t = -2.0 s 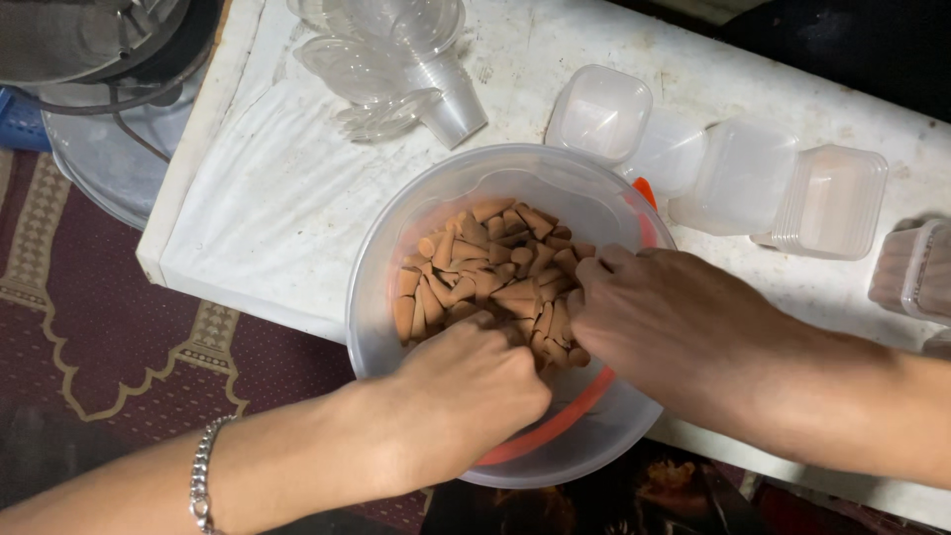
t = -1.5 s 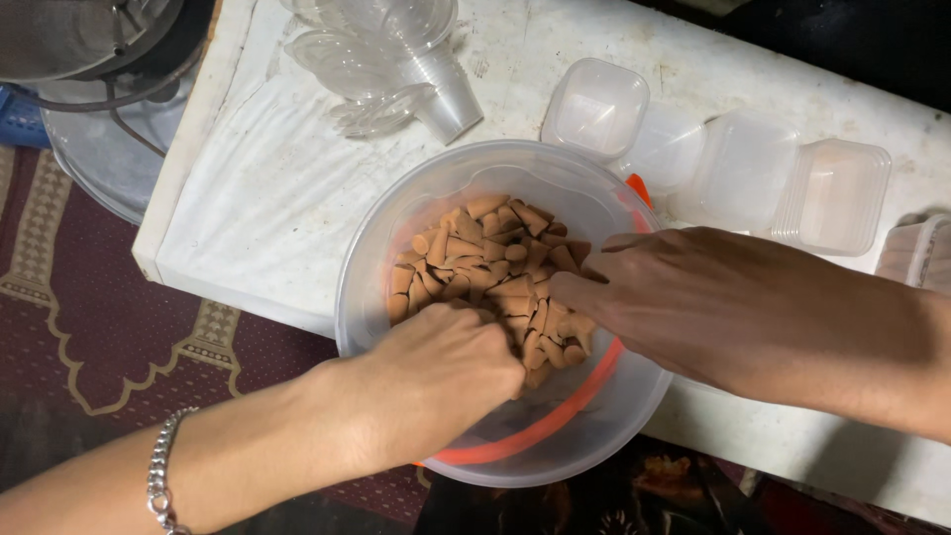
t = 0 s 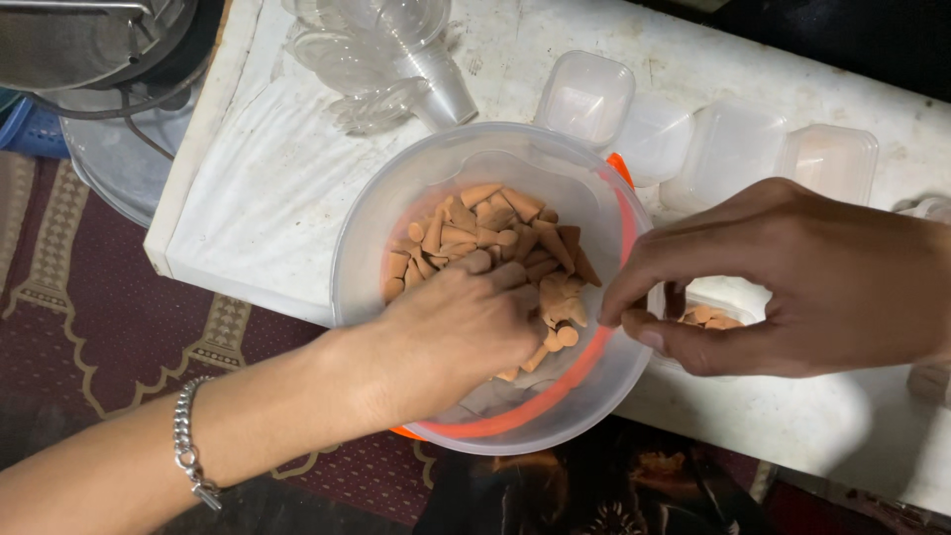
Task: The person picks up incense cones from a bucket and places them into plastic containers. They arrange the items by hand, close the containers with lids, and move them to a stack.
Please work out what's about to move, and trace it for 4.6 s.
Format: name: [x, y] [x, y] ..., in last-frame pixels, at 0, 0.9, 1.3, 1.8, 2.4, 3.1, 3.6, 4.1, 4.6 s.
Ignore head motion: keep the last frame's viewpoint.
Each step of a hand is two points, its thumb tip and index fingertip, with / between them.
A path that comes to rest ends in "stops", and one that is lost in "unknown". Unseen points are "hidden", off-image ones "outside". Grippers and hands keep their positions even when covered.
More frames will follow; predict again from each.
brown incense cone: hidden hidden hidden [720, 431] [801, 379] hidden hidden hidden hidden
left hand: [467, 335]/[500, 348] [450, 318]/[493, 336] [459, 335]/[471, 360] [730, 450]/[708, 443] [803, 395]/[795, 389] [767, 351]/[777, 335] [748, 349]/[759, 319] [743, 347]/[759, 318] [710, 347]/[736, 338]
right hand: [645, 338]/[610, 324] [791, 366]/[753, 355] [749, 391]/[746, 367] [739, 389]/[743, 374] [790, 383]/[802, 364] [811, 354]/[821, 329] [770, 341]/[786, 335] [758, 344]/[757, 332] [781, 356]/[773, 344]

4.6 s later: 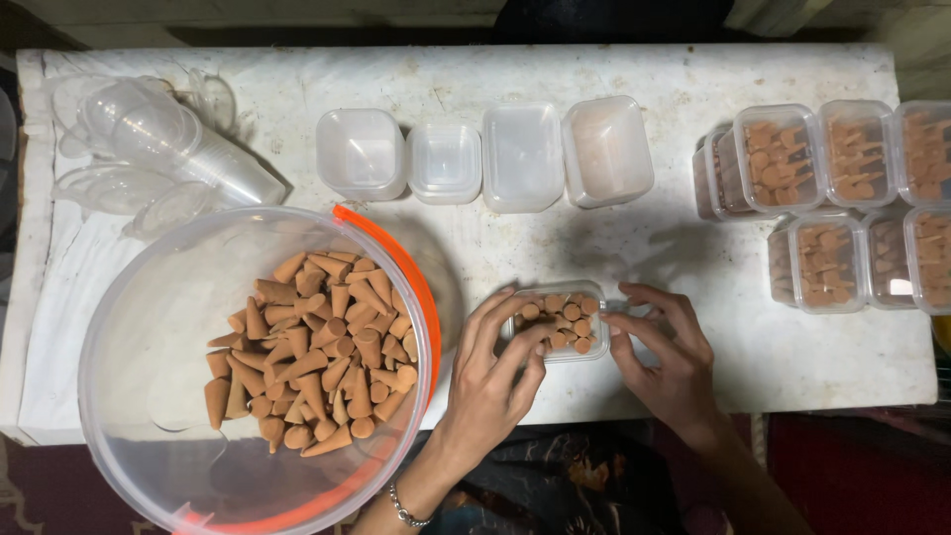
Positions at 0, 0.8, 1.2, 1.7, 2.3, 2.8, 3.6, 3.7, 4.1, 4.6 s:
left hand: [536, 342]/[551, 327] [553, 406]/[556, 379] outside [166, 422]/[220, 419] [295, 353]/[297, 384] [214, 370]/[236, 364] [194, 392]/[209, 393] [195, 395]/[201, 406] [171, 385]/[160, 430] [227, 321]/[235, 360]
right hand: [621, 323]/[606, 316] [621, 325]/[610, 296] [576, 295]/[547, 302] [316, 376]/[291, 361] [356, 327]/[388, 339] [366, 318]/[366, 327] [289, 372]/[330, 370] [288, 376]/[326, 362] [292, 380]/[294, 361] [368, 285]/[354, 318]

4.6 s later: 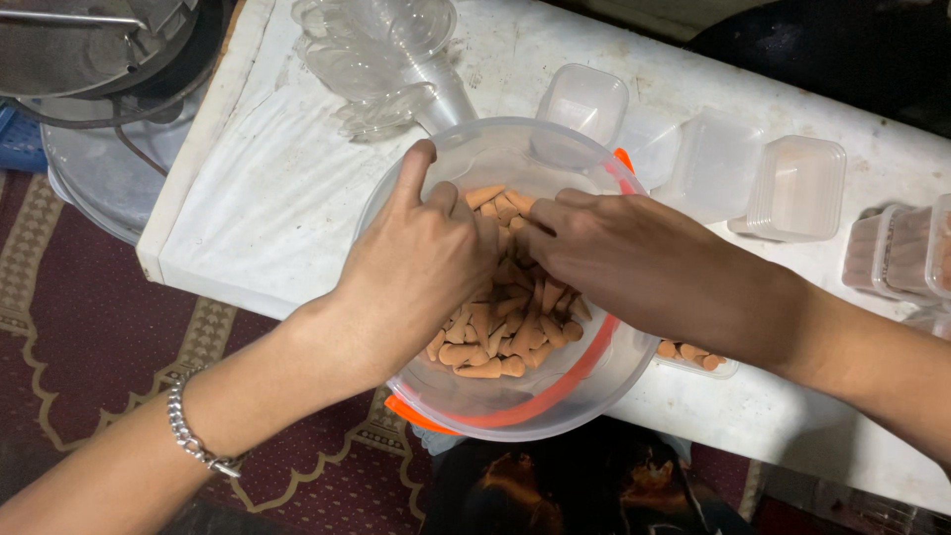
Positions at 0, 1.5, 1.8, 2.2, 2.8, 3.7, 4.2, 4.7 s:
brown incense cone: hidden hidden [473, 238] hidden hidden hidden hidden [425, 216]
left hand: [448, 219]/[444, 258] [439, 254]/[426, 240] [467, 256]/[461, 231] [454, 227]/[438, 215] [425, 224]/[423, 218] [422, 206]/[429, 179] [425, 205]/[429, 179] [433, 211]/[416, 210]
right hand: [591, 231]/[566, 257] [476, 251]/[479, 262] [486, 230]/[482, 239] [511, 234]/[522, 244] [499, 215]/[491, 243] [444, 239]/[454, 258] [454, 238]/[480, 250] [514, 269]/[513, 257]

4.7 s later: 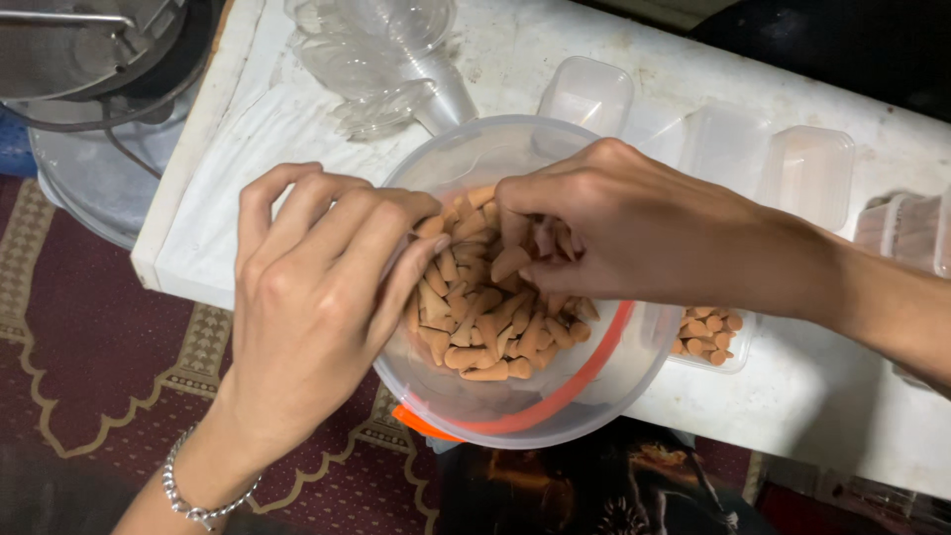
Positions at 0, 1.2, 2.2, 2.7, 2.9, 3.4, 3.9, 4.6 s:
brown incense cone: [510, 265] [768, 345] [754, 342] [742, 347] [746, 351] hidden hidden hidden
left hand: [439, 222]/[421, 221] [743, 382]/[757, 352] [711, 370]/[719, 346] [700, 375]/[723, 335] [720, 368]/[725, 342] [738, 353]/[735, 347] [768, 361]/[757, 356] [721, 374]/[719, 317]
right hand: [522, 277]/[521, 266] [766, 354]/[769, 353] [757, 363]/[756, 348] [748, 353]/[750, 342] [753, 355]/[752, 341] [764, 374]/[748, 368] [758, 366]/[756, 336] [771, 378]/[763, 359]

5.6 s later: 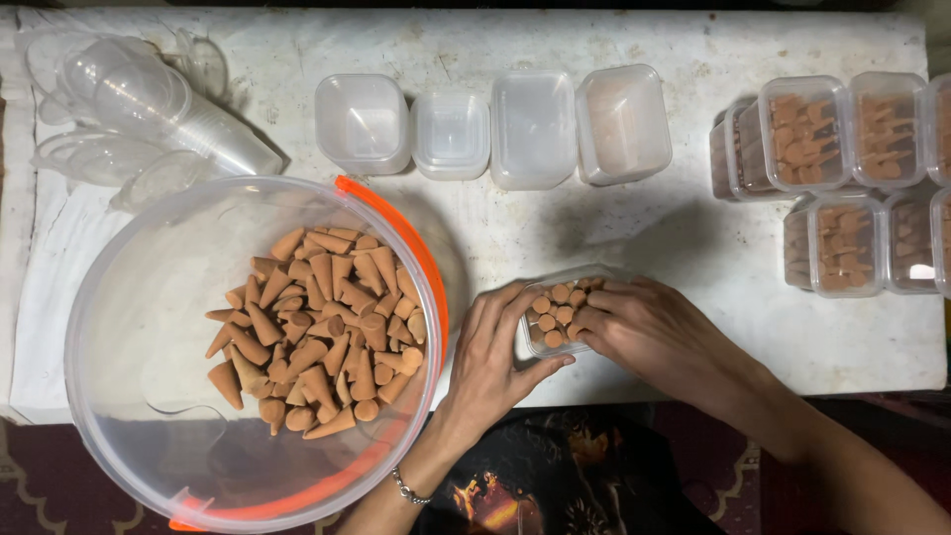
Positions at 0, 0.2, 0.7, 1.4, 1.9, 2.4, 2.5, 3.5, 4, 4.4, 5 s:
left hand: [568, 357]/[542, 287] [569, 356]/[540, 287] [551, 341]/[538, 286] [563, 349]/[545, 287] [573, 360]/[557, 295] [597, 382]/[578, 337] [598, 373]/[580, 338] [592, 363]/[582, 338] [585, 361]/[589, 346] [587, 360]/[587, 345] [578, 333]/[581, 325]
right hand: [582, 322]/[602, 338] [580, 329]/[597, 336] [537, 341]/[549, 342] [564, 335]/[553, 334] [601, 332]/[583, 330] [623, 338]/[610, 338] [618, 337]/[601, 342] [605, 355]/[598, 357] [669, 335]/[615, 307] [603, 350]/[601, 345] [604, 354]/[601, 351]

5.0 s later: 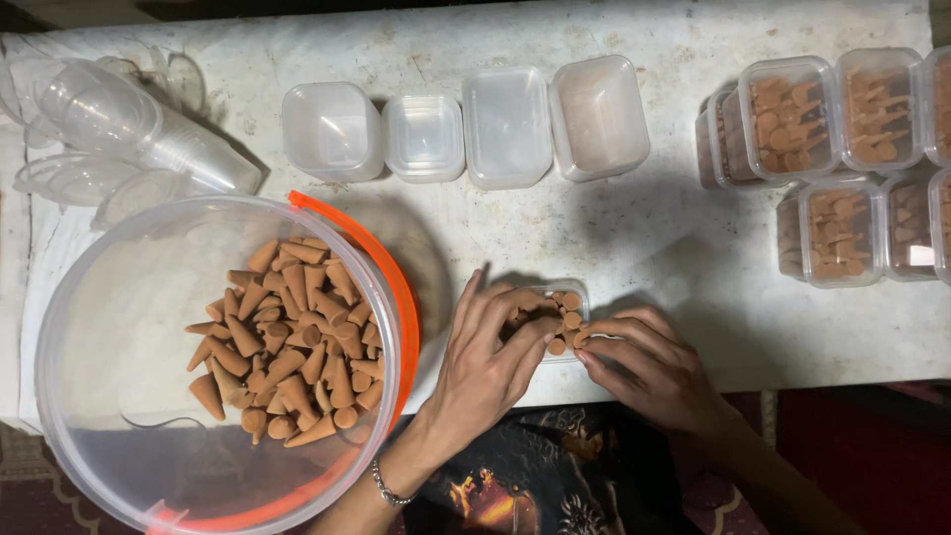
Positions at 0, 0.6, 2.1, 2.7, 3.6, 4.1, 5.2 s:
brown incense cone: [581, 339] [592, 341] [624, 329] [594, 350] [586, 333] [570, 324] [570, 324]
left hand: [553, 335]/[557, 327] [571, 328]/[575, 321] [583, 347]/[568, 334] [573, 343]/[575, 322] [573, 327]/[581, 329] [557, 395]/[526, 286] [490, 322]/[481, 269]
right hand: [583, 354]/[580, 351] [585, 356]/[584, 352] [609, 338]/[615, 326] [586, 359]/[586, 358] [586, 347]/[589, 337] [590, 352]/[585, 345] [579, 305]/[584, 284]

